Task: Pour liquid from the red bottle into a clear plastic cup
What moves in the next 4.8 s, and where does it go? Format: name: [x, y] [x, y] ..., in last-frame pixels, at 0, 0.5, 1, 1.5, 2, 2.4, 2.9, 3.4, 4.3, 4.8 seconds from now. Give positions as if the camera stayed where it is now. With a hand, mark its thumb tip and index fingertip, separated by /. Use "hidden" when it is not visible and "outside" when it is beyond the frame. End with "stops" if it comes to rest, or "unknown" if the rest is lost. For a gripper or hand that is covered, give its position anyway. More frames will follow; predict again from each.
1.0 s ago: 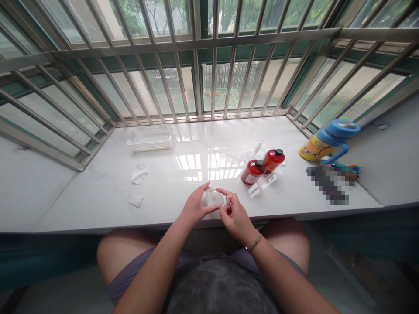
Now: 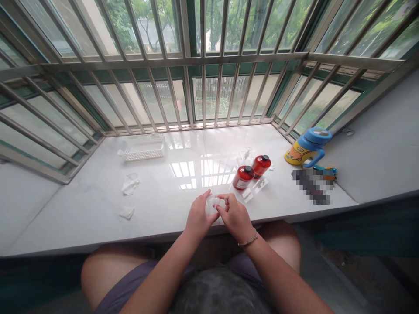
clear plastic container: [213, 206] [254, 194] [267, 186] stops
crumpled white tissue: [130, 184] [130, 184] [130, 184] [148, 186] [183, 186] [199, 187] [207, 203] [191, 183] [146, 187] [125, 191]
left hand: [216, 210]/[211, 192] [230, 227]/[231, 216] [147, 198]/[151, 195] [148, 182]/[148, 185] [178, 192]/[182, 189] [196, 199]/[200, 187] [197, 210]/[203, 202] [192, 197]/[197, 188] [144, 195]/[146, 192] [139, 196]/[137, 195]
right hand: [220, 205]/[219, 198] [258, 195]/[266, 193] [270, 183]/[281, 181] [266, 203]/[276, 199] [254, 202]/[260, 197] [254, 203]/[257, 198] [254, 203]/[256, 200] [255, 203]/[254, 202] [254, 204]/[253, 201] [254, 198]/[252, 194]

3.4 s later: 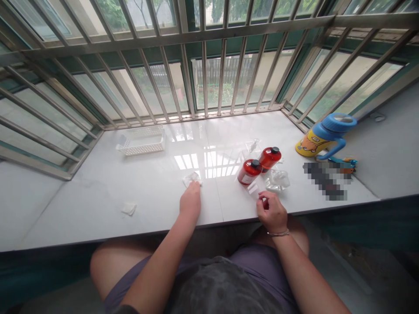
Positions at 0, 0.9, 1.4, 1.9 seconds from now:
crumpled white tissue: [193, 179] [147, 183] [126, 187] [126, 187]
left hand: [194, 193]/[199, 183] [145, 191]/[148, 188] [139, 193]/[138, 191] unknown
right hand: [262, 200]/[261, 198] [261, 201]/[260, 198] [262, 195]/[260, 191] [257, 140]/[263, 136]

